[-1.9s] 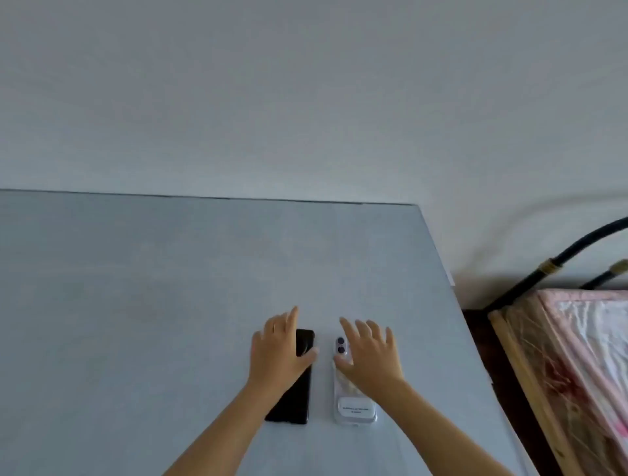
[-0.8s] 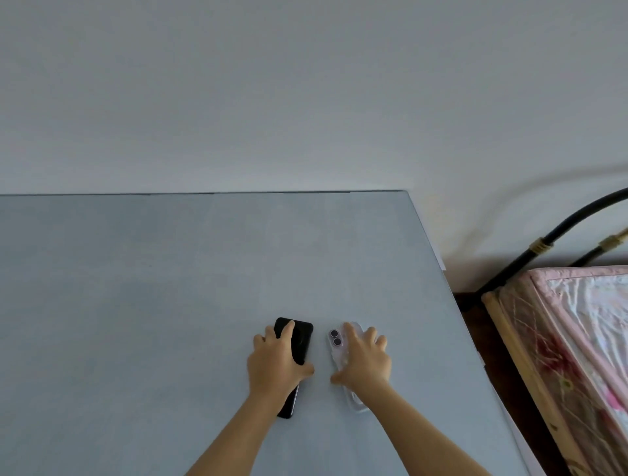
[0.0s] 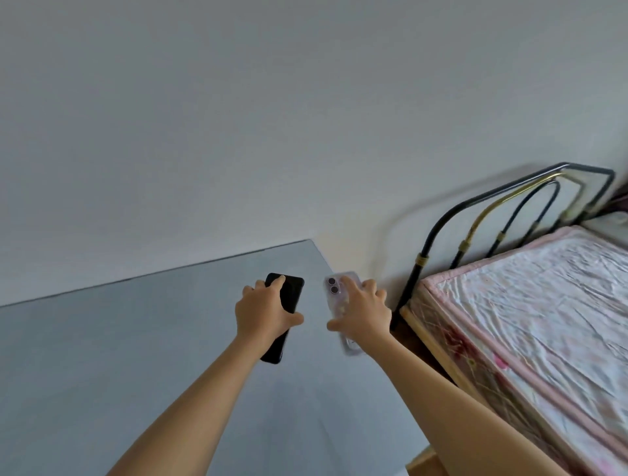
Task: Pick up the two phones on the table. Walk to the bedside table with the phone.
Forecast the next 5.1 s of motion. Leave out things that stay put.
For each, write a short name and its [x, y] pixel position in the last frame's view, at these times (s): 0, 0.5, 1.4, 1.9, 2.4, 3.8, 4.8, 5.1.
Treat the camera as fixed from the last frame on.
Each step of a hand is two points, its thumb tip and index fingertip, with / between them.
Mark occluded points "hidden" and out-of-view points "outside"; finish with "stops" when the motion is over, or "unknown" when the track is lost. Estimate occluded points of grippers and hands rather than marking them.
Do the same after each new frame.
black phone: [280, 317] [349, 351] hidden hidden hidden hidden hidden hidden
lilac phone in clear case: [349, 312] [428, 376] hidden hidden hidden hidden hidden hidden
left hand: [298, 314]/[281, 274] [376, 353]/[370, 296] unknown
right hand: [328, 322]/[342, 278] [398, 373]/[435, 322] unknown

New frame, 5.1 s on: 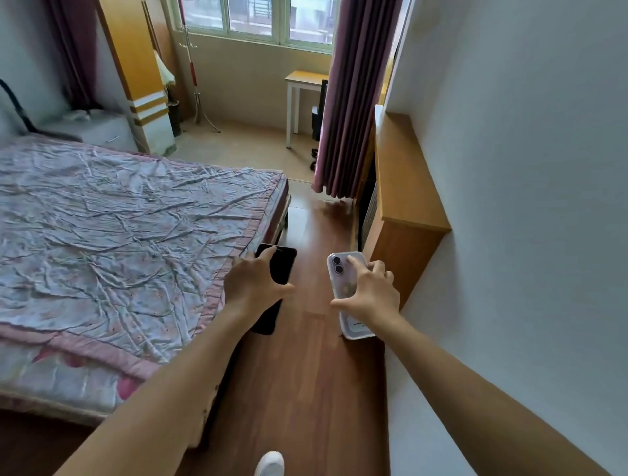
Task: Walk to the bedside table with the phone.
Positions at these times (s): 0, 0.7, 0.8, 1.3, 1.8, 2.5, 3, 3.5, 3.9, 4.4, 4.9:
black phone: [270, 290] [280, 169] [285, 162] [299, 132] [305, 109] [303, 90] [283, 82] [264, 74] [245, 74] [215, 72] [184, 68]
lilac phone in clear case: [353, 295] [336, 177] [337, 169] [337, 138] [339, 116] [330, 95] [307, 86] [283, 75] [260, 72] [227, 70] [197, 66]
left hand: [292, 286]/[273, 244] [293, 168]/[284, 147] [298, 161]/[288, 142] [308, 132]/[299, 118] [313, 109]/[307, 98] [309, 90]/[303, 83] [288, 83]/[279, 76] [267, 74]/[257, 68] [248, 74]/[235, 69] [217, 73]/[203, 68] [187, 69]/[173, 65]
right hand: [330, 300]/[350, 253] [322, 174]/[337, 153] [324, 167]/[337, 147] [327, 136]/[337, 121] [330, 114]/[340, 103] [324, 94]/[328, 85] [303, 86]/[303, 78] [280, 77]/[277, 69] [259, 74]/[252, 66] [227, 73]/[218, 64] [196, 69]/[187, 61]

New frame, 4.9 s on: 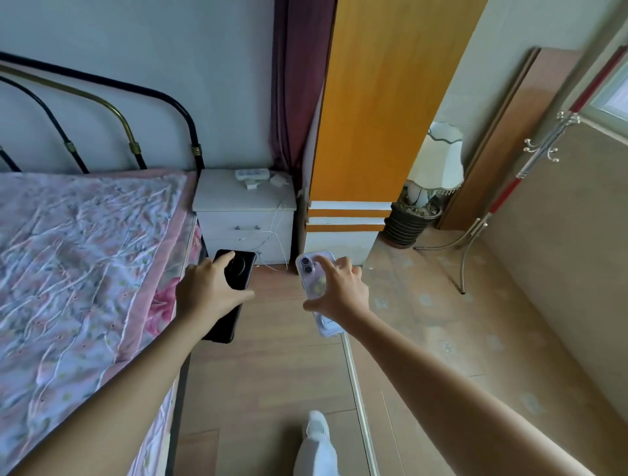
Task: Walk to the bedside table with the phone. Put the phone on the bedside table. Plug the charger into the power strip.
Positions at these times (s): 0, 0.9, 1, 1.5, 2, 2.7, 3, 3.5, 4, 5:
black phone: [226, 295] [200, 163] [196, 153] [200, 136] [198, 149] [214, 181] stops
lilac phone in clear case: [322, 292] [261, 163] [256, 156] [244, 141] [235, 154] [241, 190] stops
left hand: [252, 295]/[233, 253] [215, 170]/[199, 152] [211, 161]/[197, 144] [210, 144]/[199, 132] [208, 155]/[197, 148] [222, 187]/[214, 181] [225, 189]/[215, 180] [227, 192]/[211, 184] [243, 176]/[238, 165] [244, 178]/[243, 171]
right hand: [303, 303]/[315, 257] [249, 169]/[252, 144] [244, 162]/[249, 138] [235, 144]/[238, 127] [226, 155]/[231, 143] [232, 191]/[239, 180] [232, 195]/[240, 184] [230, 195]/[240, 187] [248, 179]/[260, 186] [246, 171]/[256, 171]

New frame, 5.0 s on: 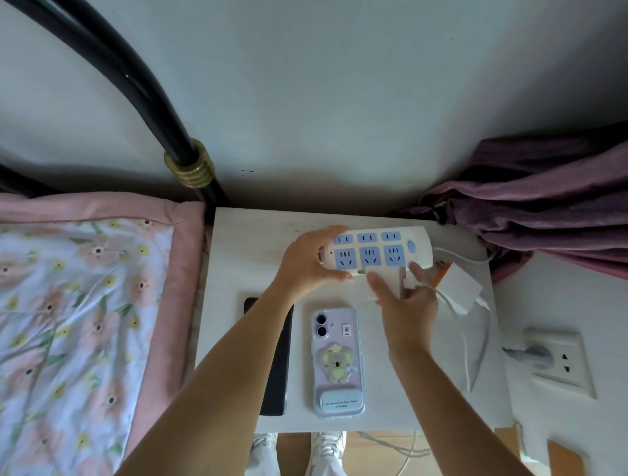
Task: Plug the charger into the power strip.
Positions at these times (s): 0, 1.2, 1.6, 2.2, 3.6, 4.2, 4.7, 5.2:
small white charger: [387, 283] [357, 245] [348, 254] [348, 259] hidden hidden hidden hidden
large white and orange charger: [456, 288] [456, 288] [456, 288] [456, 288] [436, 277] [418, 270] [411, 266] [406, 262]
white cable of small charger: [464, 348] [411, 309] [407, 326] [415, 433] [431, 342] stops
white cable of large charger: [481, 358] [481, 358] [481, 358] [481, 358] [442, 386] [443, 356] [433, 348] [427, 345]
left hand: [353, 277]/[344, 230] [348, 275]/[346, 230] [348, 272]/[345, 235] [349, 281]/[353, 236] [380, 281]/[386, 235] [381, 278]/[385, 236] [384, 280]/[386, 238] [382, 280]/[389, 240]
right hand: [369, 276]/[396, 264] [347, 247]/[358, 256] [343, 249]/[357, 248] [325, 276]/[353, 248] [415, 300]/[437, 259] [404, 259]/[401, 241] [404, 245]/[399, 233] [400, 236]/[395, 226]

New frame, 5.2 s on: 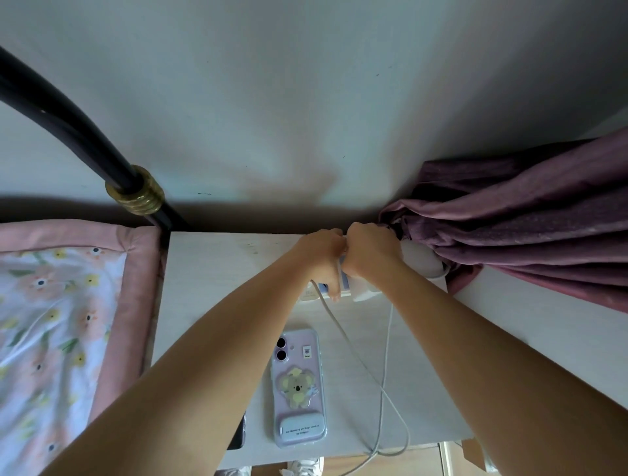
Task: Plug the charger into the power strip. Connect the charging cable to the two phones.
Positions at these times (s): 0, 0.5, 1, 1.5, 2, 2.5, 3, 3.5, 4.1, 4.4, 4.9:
white power strip with blue sockets: [344, 277] [347, 274] [342, 274] [343, 276] [330, 281] stops
large white and orange charger: [361, 281] [372, 268] [359, 268] [353, 266] stops
white cable of small charger: [368, 371] [368, 371] [368, 371] [368, 371] [368, 371] [342, 412] [319, 368] [338, 393] [389, 396] [391, 408] [369, 410]
white cable of large charger: [386, 363] [397, 357] [382, 357] [377, 352] [372, 394] [372, 394] [372, 394] [402, 341] [348, 424] stops
left hand: [341, 299]/[348, 259] [339, 298]/[347, 254] [343, 296]/[346, 256] [339, 293]/[336, 256] [308, 270]/[298, 285] [336, 317]/[347, 329] [319, 262]/[332, 270] [272, 420]/[276, 436] [317, 370]/[345, 365] [326, 435]/[350, 427] [290, 391]/[275, 380]
right hand: [354, 255]/[350, 245] [361, 254]/[362, 247] [351, 245]/[350, 240] [344, 245]/[343, 243] [322, 262]/[321, 255] [349, 328]/[337, 349] [308, 373]/[317, 374] [355, 342]/[343, 369] [314, 337]/[305, 366] [321, 354]/[306, 369] [330, 359]/[309, 385]

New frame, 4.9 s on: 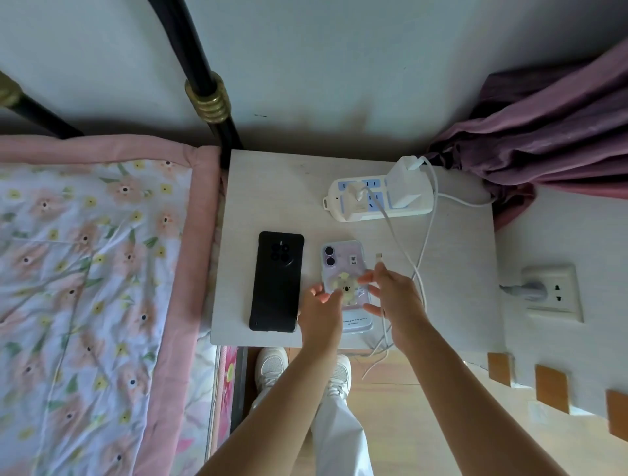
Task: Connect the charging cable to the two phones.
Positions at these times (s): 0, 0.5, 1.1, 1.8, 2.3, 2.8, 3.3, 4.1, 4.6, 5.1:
lilac phone in clear case: [346, 286] [313, 249] [315, 225] [327, 237] [337, 267] [356, 273] [358, 267] stops
white cable of small charger: [420, 285] [423, 280] [412, 292] [424, 300] [426, 302] [426, 304] [427, 308] [443, 288] stops
white cable of large charger: [423, 250] [423, 250] [423, 250] [423, 250] [423, 250] [423, 250] [423, 250] [417, 282] [402, 307] [401, 336]
left hand: [338, 291]/[323, 286] [311, 247]/[314, 244] [311, 216]/[317, 212] [332, 237]/[324, 233] [344, 269]/[335, 263] [354, 272]/[339, 284] [358, 269]/[323, 286] [327, 359]/[350, 369] [350, 363]/[356, 358] [340, 351]/[343, 353]
right hand: [378, 263]/[358, 280] [375, 257]/[358, 286] [341, 254]/[333, 296] [354, 283]/[343, 315] [354, 321]/[339, 342] [338, 325]/[337, 336] [345, 319]/[344, 322] [384, 306]/[382, 316] [379, 303]/[377, 312] [373, 308]/[371, 308]

